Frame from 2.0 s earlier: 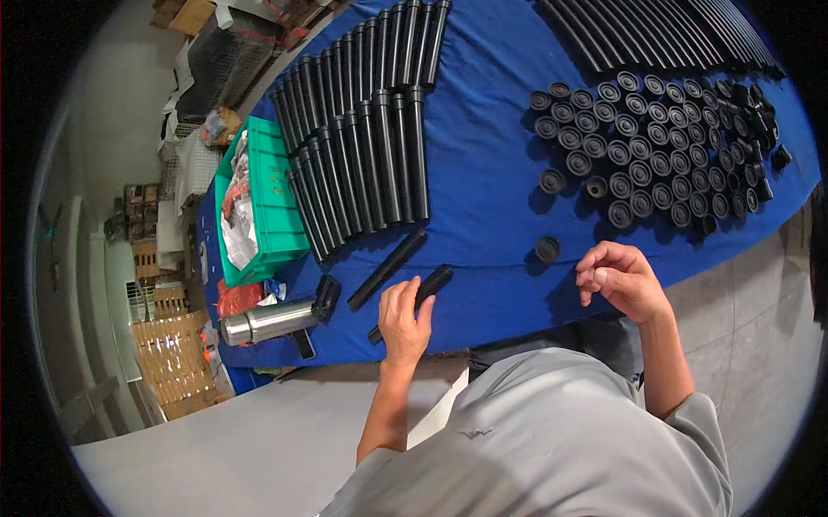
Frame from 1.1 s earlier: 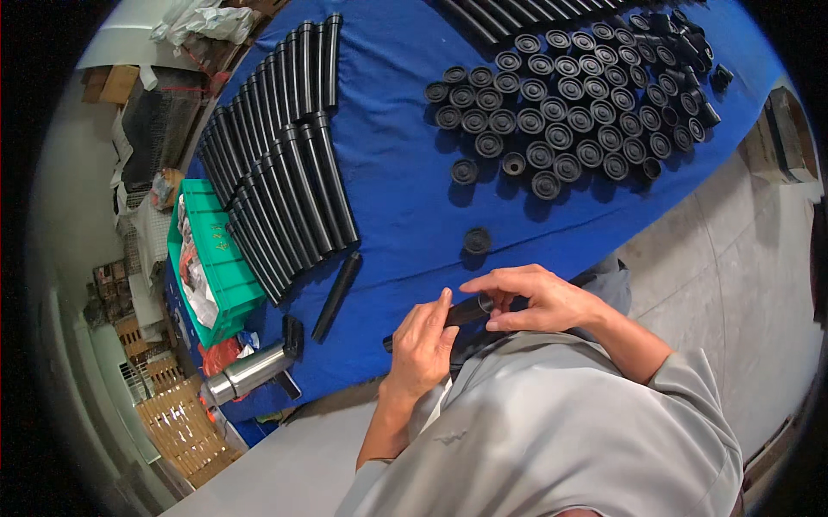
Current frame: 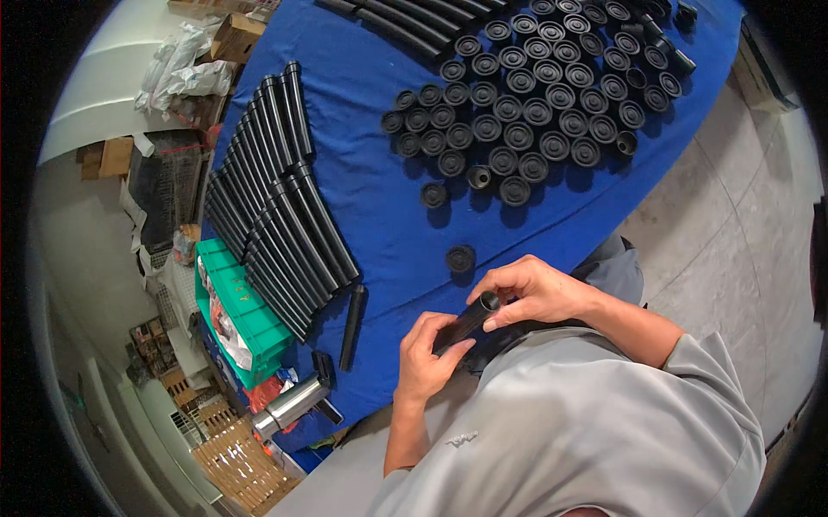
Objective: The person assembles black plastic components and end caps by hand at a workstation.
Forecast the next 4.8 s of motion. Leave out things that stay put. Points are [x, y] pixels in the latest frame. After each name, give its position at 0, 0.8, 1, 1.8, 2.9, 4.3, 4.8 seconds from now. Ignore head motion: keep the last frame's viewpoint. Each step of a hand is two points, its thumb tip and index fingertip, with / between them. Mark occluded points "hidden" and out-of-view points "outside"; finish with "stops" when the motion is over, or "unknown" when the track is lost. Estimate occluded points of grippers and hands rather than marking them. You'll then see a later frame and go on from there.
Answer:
black plastic tube: [463, 324] [445, 329] [442, 323] [449, 326] [411, 313] [408, 316] [419, 315]
black round end cap: [461, 258] [461, 258] [461, 258] [461, 258] [476, 277] [466, 288] [483, 282]
left hand: [471, 342]/[456, 317] [465, 351]/[439, 338] [458, 328]/[438, 312] [494, 380]/[491, 352] [442, 310]/[429, 287] [444, 303]/[434, 286] [449, 314]/[440, 277]
right hand: [488, 327]/[471, 305] [494, 326]/[475, 300] [489, 323]/[469, 299] [487, 328]/[476, 302] [482, 294]/[469, 260] [474, 301]/[459, 274] [478, 308]/[462, 272]

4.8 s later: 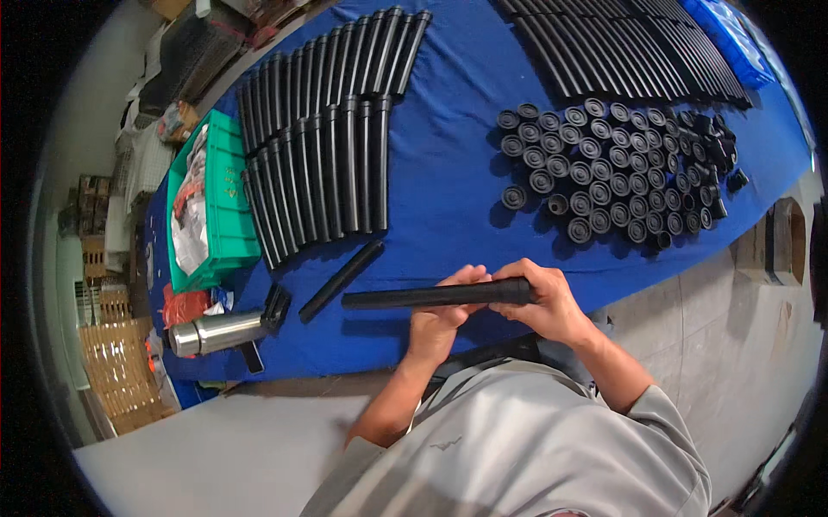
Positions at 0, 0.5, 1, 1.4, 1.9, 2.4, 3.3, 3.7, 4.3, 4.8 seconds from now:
black round end cap: [516, 291] [518, 286] [515, 302] [529, 301] [524, 303] [528, 305] [523, 304] [528, 305] [522, 310] [524, 314]
left hand: [470, 306]/[469, 270] [435, 302]/[434, 279] [425, 309]/[427, 280] [432, 301]/[433, 276] [432, 302]/[432, 279] [435, 302]/[431, 279] [435, 301]/[432, 279] [438, 299]/[439, 275] [434, 299]/[433, 280] [430, 301]/[430, 277]
right hand: [495, 313]/[496, 275] [494, 301]/[497, 275] [490, 319]/[489, 287] [506, 315]/[507, 287] [504, 317]/[504, 290] [502, 318]/[504, 291] [499, 314]/[501, 289] [502, 316]/[504, 290] [498, 319]/[499, 293] [499, 323]/[498, 296]

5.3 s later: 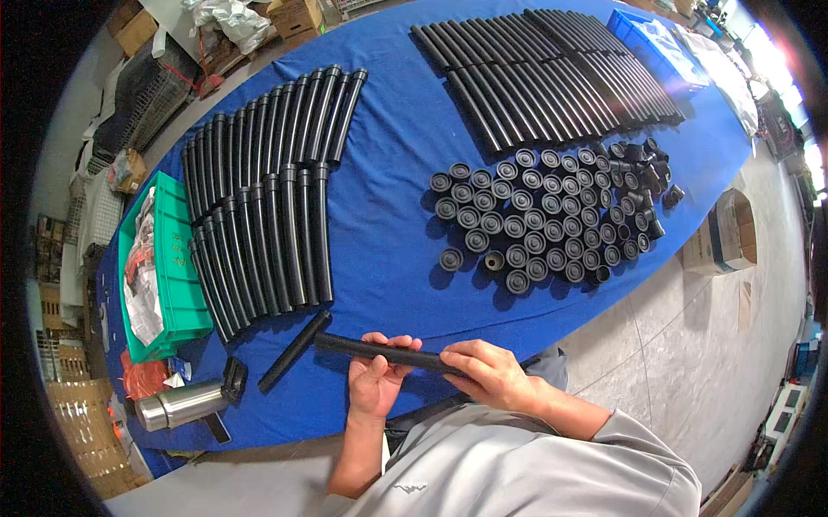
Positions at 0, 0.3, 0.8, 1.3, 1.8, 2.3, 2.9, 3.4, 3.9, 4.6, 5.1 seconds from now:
black plastic tube: [395, 355] [394, 353] [395, 354] [392, 356] [393, 354] [394, 355] [393, 351] [395, 349] [399, 344] [320, 266] [217, 151]
black round end cap: [467, 367] [463, 367] [471, 367] [469, 368] [469, 366] [471, 366] [472, 362] [475, 353] [478, 346] [368, 221] [225, 97]
left hand: [382, 360]/[382, 337] [380, 358]/[382, 337] [381, 358]/[382, 337] [377, 359]/[378, 338] [384, 359]/[382, 337] [385, 361]/[382, 338] [380, 358]/[380, 335] [385, 354]/[386, 333] [408, 366]/[414, 353] [311, 297]/[298, 275] [222, 142]/[206, 144]
right hand: [448, 375]/[444, 351] [446, 375]/[440, 352] [446, 378]/[441, 345] [447, 376]/[439, 349] [444, 378]/[442, 351] [446, 377]/[444, 346] [447, 374]/[442, 346] [453, 365]/[449, 341] [453, 354]/[451, 338] [464, 357]/[455, 310] [462, 366]/[454, 335]

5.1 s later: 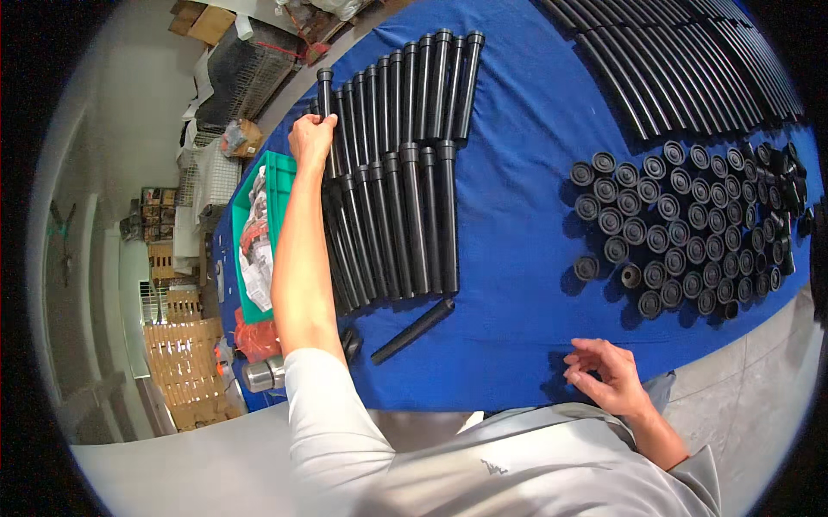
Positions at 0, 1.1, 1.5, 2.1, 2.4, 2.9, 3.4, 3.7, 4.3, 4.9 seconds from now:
black plastic tube: [414, 330] [414, 330] [414, 330] [469, 333] [520, 370] [532, 386] [524, 382] [524, 374] [528, 368] [533, 370]
black round end cap: [325, 75] [334, 89] [334, 89] [334, 89] [334, 89] hidden hidden hidden hidden hidden
left hand: [333, 116]/[316, 119] [332, 146]/[313, 152] [395, 313]/[385, 318] [473, 339]/[475, 318] [511, 375]/[525, 350] [514, 400]/[505, 377] [499, 387]/[502, 363] [500, 387]/[497, 363] [509, 386]/[505, 357] [512, 376]/[505, 358]
right hand: [572, 375]/[573, 342] [572, 371]/[570, 347] [573, 363]/[569, 342] [572, 360]/[570, 339] [551, 385]/[549, 340] [552, 401]/[542, 367] [547, 394]/[539, 366] [545, 388]/[533, 359] [540, 380]/[528, 351] [550, 383]/[542, 353]

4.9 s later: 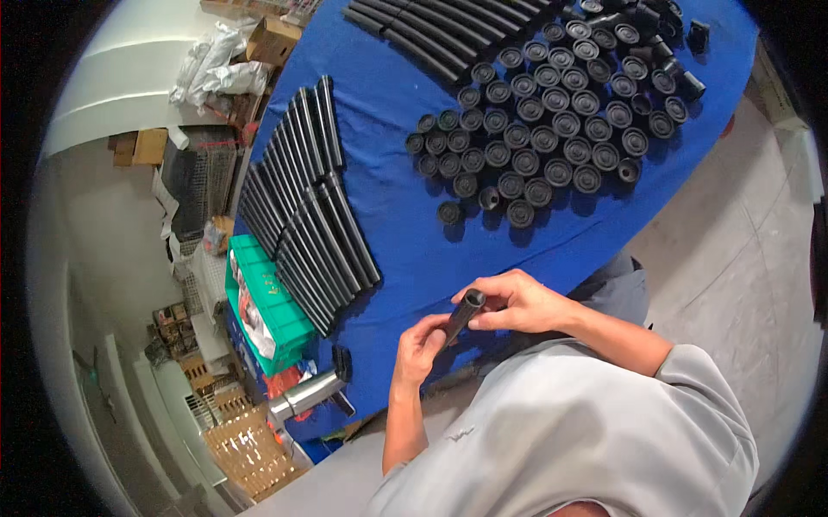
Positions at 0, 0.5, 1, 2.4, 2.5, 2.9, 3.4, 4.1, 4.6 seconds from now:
black plastic tube: [458, 321] [447, 330] [439, 327] [452, 335] [453, 334] [450, 331] [393, 315] [395, 311] [407, 313]
black round end cap: [449, 212] [449, 212] [449, 212] [449, 212] [449, 212] [449, 212] [456, 236] [465, 267] [474, 281]
left hand: [451, 334]/[451, 322] [445, 345]/[449, 328] [421, 333]/[441, 326] [456, 350]/[449, 327] [457, 349]/[450, 330] [457, 356]/[488, 341] [421, 315]/[416, 295] [426, 308]/[414, 288] [435, 303]/[420, 290]
right hand: [473, 326]/[457, 304] [473, 330]/[458, 306] [469, 327]/[457, 305] [479, 338]/[458, 318] [479, 338]/[457, 315] [476, 337]/[470, 314] [459, 248]/[428, 229] [471, 279]/[455, 249] [476, 295]/[465, 271]

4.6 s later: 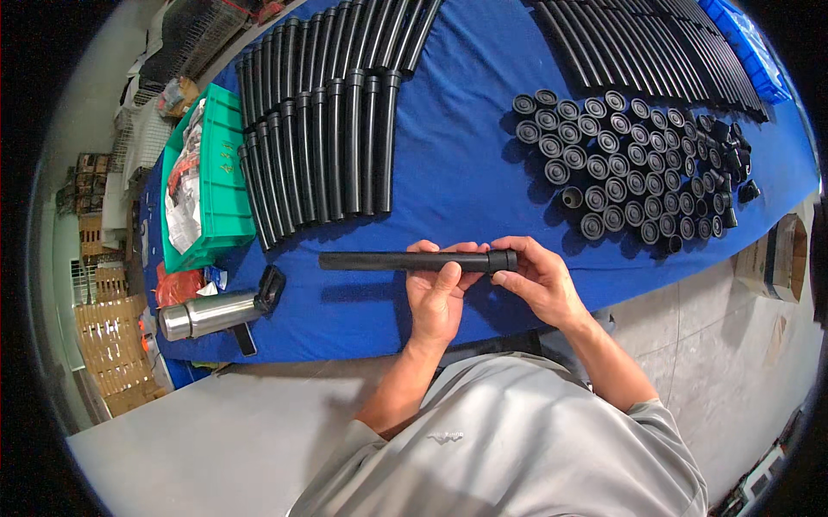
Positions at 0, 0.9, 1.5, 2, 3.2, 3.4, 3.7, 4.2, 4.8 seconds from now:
black plastic tube: [414, 261] [434, 264] [437, 269] [435, 269] [382, 260] [389, 259] [393, 258] [394, 260] [385, 258]
black round end cap: [503, 261] [519, 263] [524, 270] [518, 263] [450, 236] [458, 236] [466, 238] [467, 240] [450, 240]
left hand: [455, 264]/[438, 242] [430, 271]/[431, 238] [440, 274]/[440, 252] [434, 279]/[430, 254] [368, 271]/[365, 251] [377, 275]/[374, 251] [370, 273]/[375, 248] [378, 276]/[381, 250] [367, 274]/[365, 252]
right hand: [498, 276]/[494, 246] [505, 277]/[507, 245] [502, 285]/[504, 256] [496, 280]/[498, 252] [436, 255]/[431, 232] [445, 254]/[436, 231] [448, 258]/[441, 231] [450, 261]/[445, 238] [436, 257]/[432, 239]

